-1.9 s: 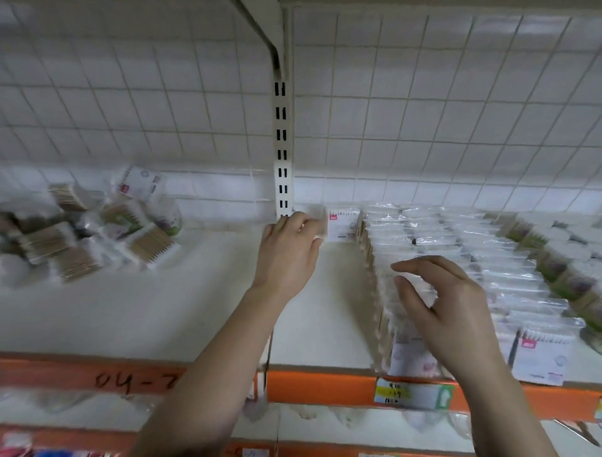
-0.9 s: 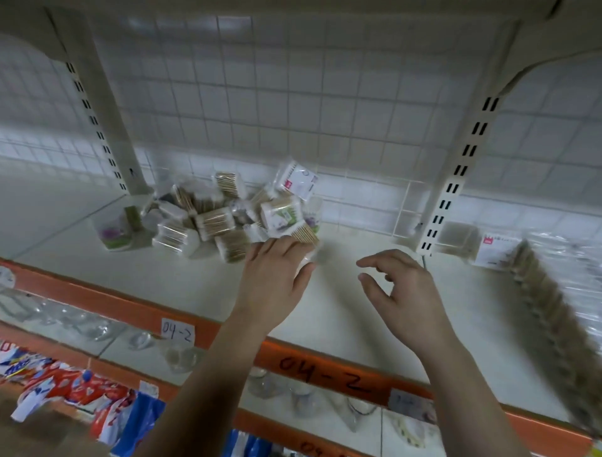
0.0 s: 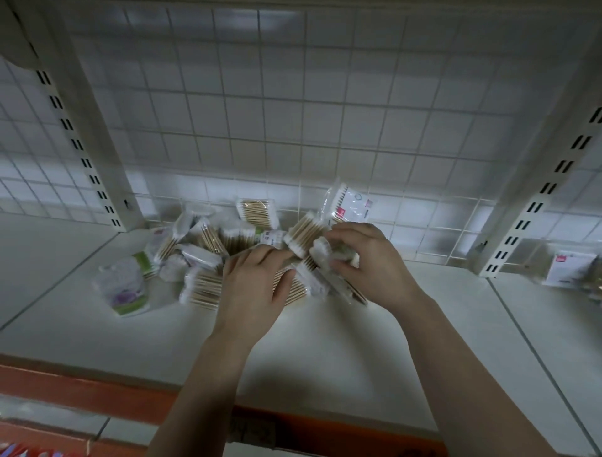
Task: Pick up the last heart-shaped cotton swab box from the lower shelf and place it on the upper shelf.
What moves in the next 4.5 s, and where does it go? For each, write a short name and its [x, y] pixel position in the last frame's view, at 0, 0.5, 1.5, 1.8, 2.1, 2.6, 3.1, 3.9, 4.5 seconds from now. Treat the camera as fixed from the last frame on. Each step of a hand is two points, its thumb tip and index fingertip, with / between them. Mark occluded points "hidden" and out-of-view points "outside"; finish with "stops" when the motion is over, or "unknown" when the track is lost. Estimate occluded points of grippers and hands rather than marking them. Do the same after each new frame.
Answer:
heart-shaped cotton swab box: [329, 254] [329, 246] [382, 279] [394, 285] [429, 298] outside outside outside outside
heart-shaped cotton swab box: [306, 234] [306, 234] [309, 232] [306, 227] [349, 236] [545, 307] outside outside outside
left hand: [288, 270]/[290, 257] [264, 274]/[264, 262] [315, 244]/[298, 235] [311, 244]/[296, 225] [352, 253]/[340, 230] [592, 324]/[537, 281] outside outside outside
right hand: [333, 264]/[326, 237] [323, 268]/[328, 227] [388, 272]/[390, 259] [402, 271]/[406, 264] [446, 283]/[446, 278] outside outside outside outside

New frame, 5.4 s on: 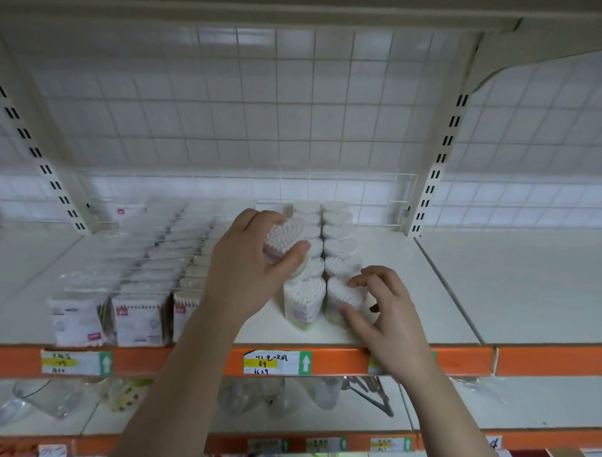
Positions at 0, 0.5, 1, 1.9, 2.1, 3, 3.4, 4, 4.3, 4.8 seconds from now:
heart-shaped cotton swab box: [285, 243] [367, 199] [379, 201] [371, 215] [371, 214] [336, 218] hidden hidden hidden hidden
left hand: [309, 239]/[290, 220] [367, 199]/[361, 182] [385, 206]/[374, 190] [365, 220]/[360, 202] [370, 219]/[360, 202] [156, 242]/[149, 227] outside outside outside outside
right hand: [346, 302]/[351, 285] [400, 279]/[391, 274] [398, 282]/[394, 271] [394, 283]/[391, 272] [395, 281]/[391, 271] [203, 251]/[197, 237] outside outside outside outside

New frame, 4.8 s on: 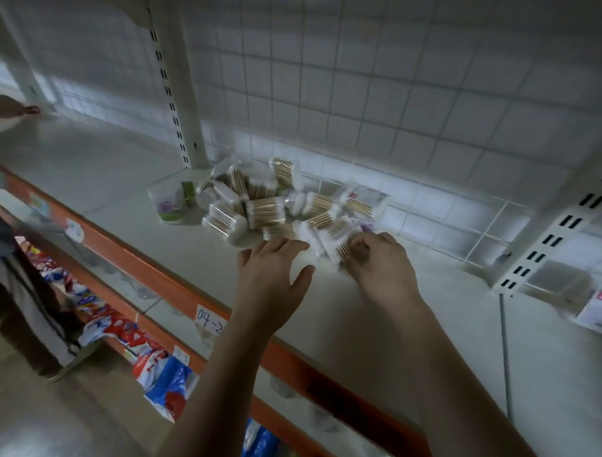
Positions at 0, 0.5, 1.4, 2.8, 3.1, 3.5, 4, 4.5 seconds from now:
flat cotton swab packet: [342, 244] [341, 235] [382, 277] [417, 306] [475, 351] outside outside outside
flat cotton swab packet: [311, 237] [309, 238] [344, 246] [368, 256] [407, 292] [529, 341] [591, 357] outside
left hand: [310, 262]/[305, 243] [309, 231]/[313, 216] [337, 248]/[351, 235] [378, 236]/[368, 242] [426, 270]/[426, 267] [547, 349]/[559, 320] outside outside
right hand: [344, 255]/[351, 242] [319, 243]/[354, 232] [380, 265]/[375, 250] [423, 307]/[435, 281] [479, 344]/[496, 325] outside outside outside

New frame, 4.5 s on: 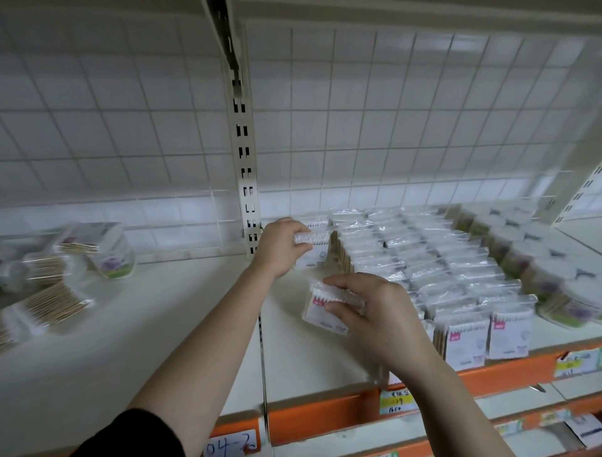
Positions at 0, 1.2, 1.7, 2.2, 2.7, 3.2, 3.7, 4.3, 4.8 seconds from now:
flat cotton swab packet: [330, 307] [332, 293] [323, 255] [316, 251] stops
flat cotton swab packet: [312, 249] [318, 240] [304, 232] [304, 232] [304, 232] [304, 232] hidden hidden hidden
flat cotton swab packet: outside outside outside outside outside outside outside outside [2, 331]
left hand: [310, 245]/[308, 230] [305, 235]/[301, 217] [277, 272]/[275, 266] [277, 269]/[273, 271] [278, 269]/[273, 272] [279, 267]/[273, 270] [145, 290]/[145, 284] outside outside
right hand: [328, 305]/[325, 282] [331, 291]/[323, 266] [321, 251]/[316, 237] [320, 246]/[312, 235] [316, 241]/[311, 230] [319, 235]/[312, 223] [214, 267]/[206, 254] [9, 318]/[8, 304] outside/[28, 311]

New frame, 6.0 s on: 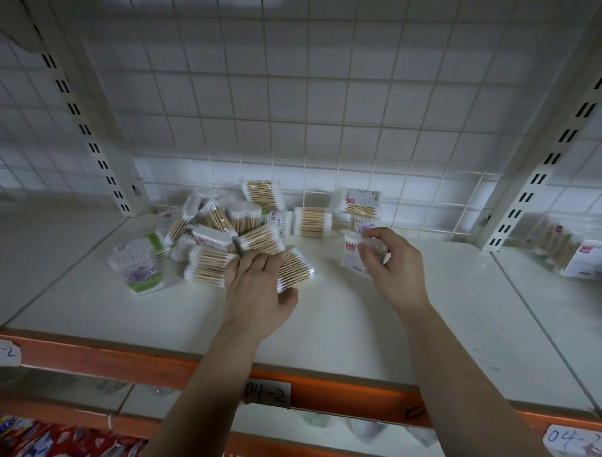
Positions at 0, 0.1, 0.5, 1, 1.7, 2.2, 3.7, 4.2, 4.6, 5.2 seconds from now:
flat cotton swab packet: [361, 253] [362, 253] [362, 253] [365, 254] [484, 273] outside outside outside hidden hidden
flat cotton swab packet: [293, 269] [295, 271] [299, 280] [305, 287] [374, 271] [501, 289] outside outside outside outside
left hand: [293, 288]/[282, 266] [292, 292]/[287, 262] [313, 288]/[295, 269] [329, 306]/[304, 269] [393, 263]/[382, 246] [510, 281]/[507, 263] outside outside outside outside
right hand: [366, 245]/[363, 233] [365, 245]/[364, 234] [366, 246]/[363, 233] [354, 249]/[366, 239] [485, 266]/[487, 251] outside outside outside outside outside

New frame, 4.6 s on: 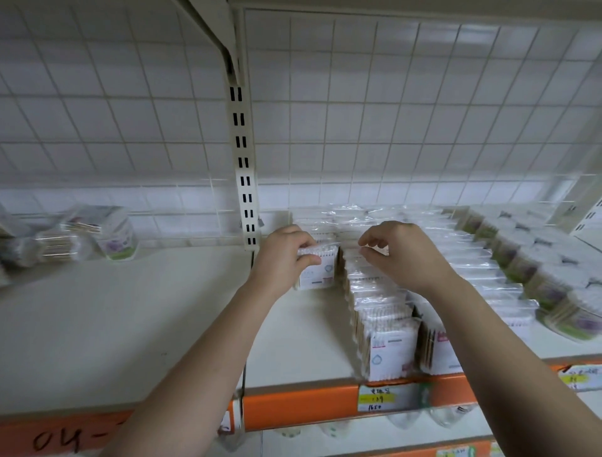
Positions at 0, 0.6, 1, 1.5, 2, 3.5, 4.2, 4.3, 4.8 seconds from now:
clear pack of wooden cotton swabs: outside outside outside outside outside outside outside outside [31, 281]
left hand: [320, 260]/[313, 247] [320, 255]/[313, 237] [270, 239]/[264, 229] [54, 267]/[61, 261] outside outside outside outside outside
right hand: [364, 248]/[360, 246] [364, 252]/[359, 251] [313, 237]/[308, 236] [118, 242]/[115, 238] outside outside outside outside outside/[28, 247]

